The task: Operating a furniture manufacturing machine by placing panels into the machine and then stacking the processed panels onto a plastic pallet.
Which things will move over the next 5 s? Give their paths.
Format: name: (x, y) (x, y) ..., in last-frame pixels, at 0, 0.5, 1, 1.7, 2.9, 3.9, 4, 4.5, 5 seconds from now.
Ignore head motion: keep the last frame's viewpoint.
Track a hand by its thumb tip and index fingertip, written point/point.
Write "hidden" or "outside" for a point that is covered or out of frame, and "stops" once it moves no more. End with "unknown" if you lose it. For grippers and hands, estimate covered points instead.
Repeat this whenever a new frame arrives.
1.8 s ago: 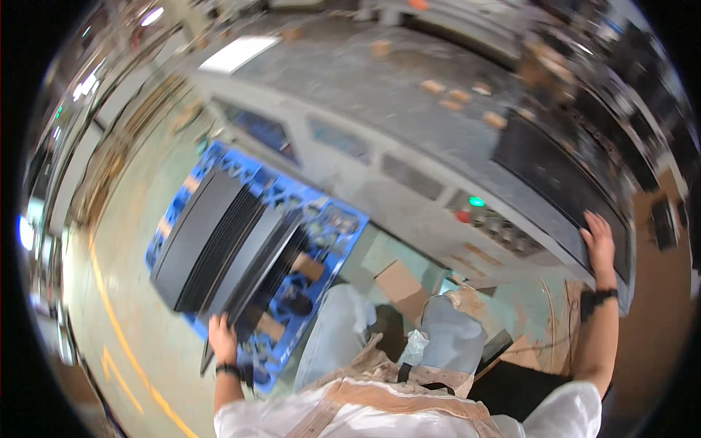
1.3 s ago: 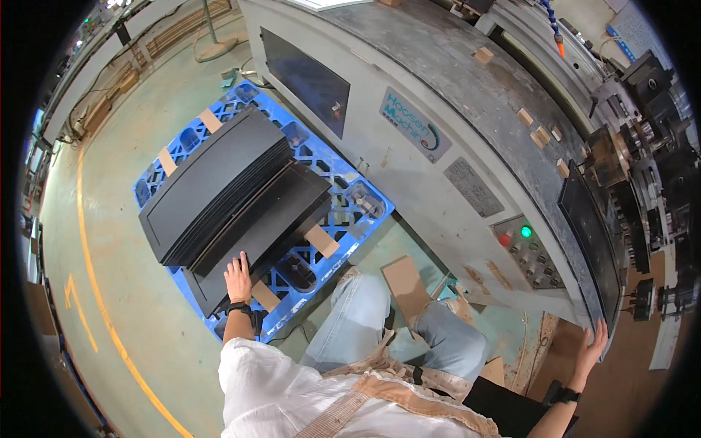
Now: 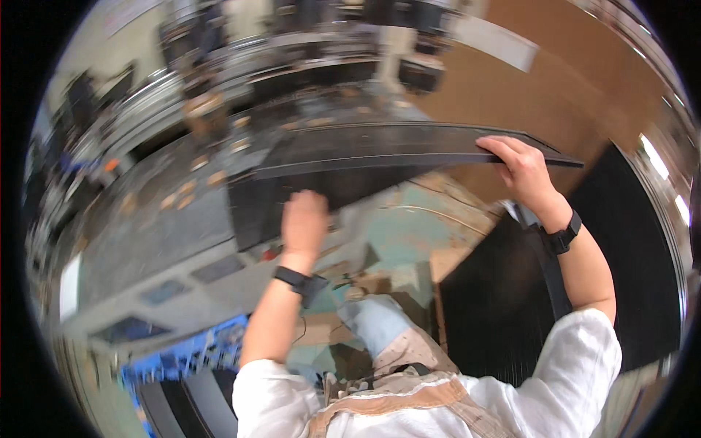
black rectangular panel: (323, 195) (275, 357) (223, 425) (227, 425) (211, 414) (211, 414) (211, 414) hidden hidden
black rectangular panel: (411, 148) (339, 162) (313, 152) (317, 148) (345, 206) (220, 432) (220, 434) (228, 421) outside
black rectangular panel: hidden hidden hidden hidden (420, 137) (317, 145) (314, 148) (328, 144) (328, 144)
left hand: (322, 213)/(317, 207) (244, 402)/(240, 392) outside outside (320, 245)/(319, 232) outside outside outside (225, 356)/(211, 338)
right hand: (500, 164)/(484, 143) (385, 178)/(375, 160) (370, 159)/(360, 143) (464, 192)/(459, 179) (484, 154)/(477, 141) (369, 155)/(360, 139) (364, 167)/(355, 148) (443, 210)/(432, 194) (560, 218)/(562, 205)

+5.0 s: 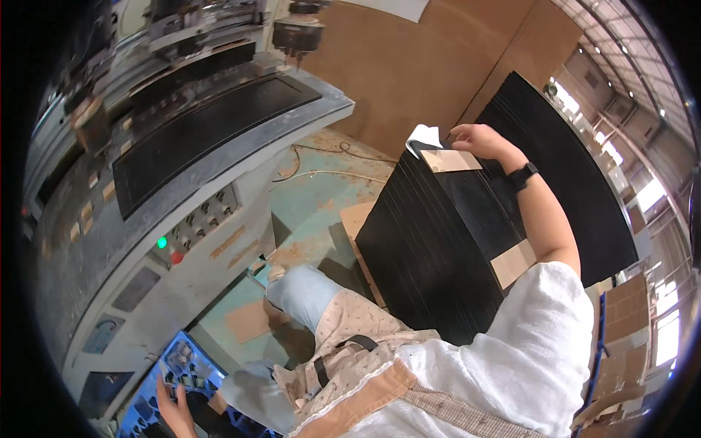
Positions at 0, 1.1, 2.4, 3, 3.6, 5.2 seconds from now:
white paper form: (424, 139) (390, 131) outside outside outside outside
left hand: (177, 388)/(158, 376) (359, 139)/(364, 142) outside outside outside outside
right hand: (454, 147)/(454, 134) (408, 161)/(405, 141) (256, 349)/(249, 354) (278, 376)/(270, 379) (285, 368)/(276, 370) (287, 374)/(278, 376)

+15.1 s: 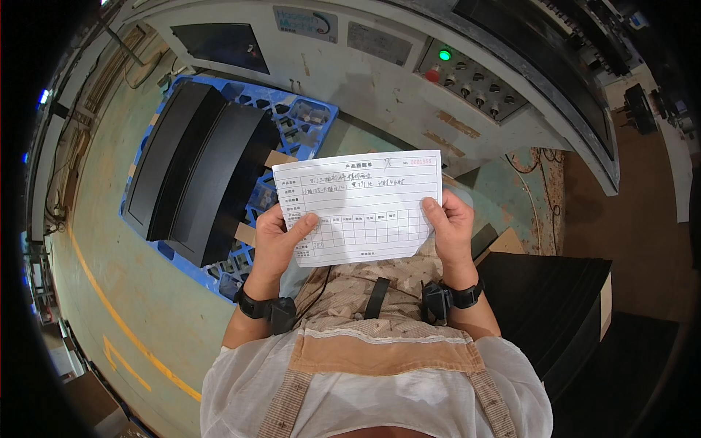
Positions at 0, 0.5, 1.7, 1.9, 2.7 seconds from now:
left hand: (314, 216)/(314, 204) (312, 217)/(313, 203) (295, 206)/(314, 206) stops

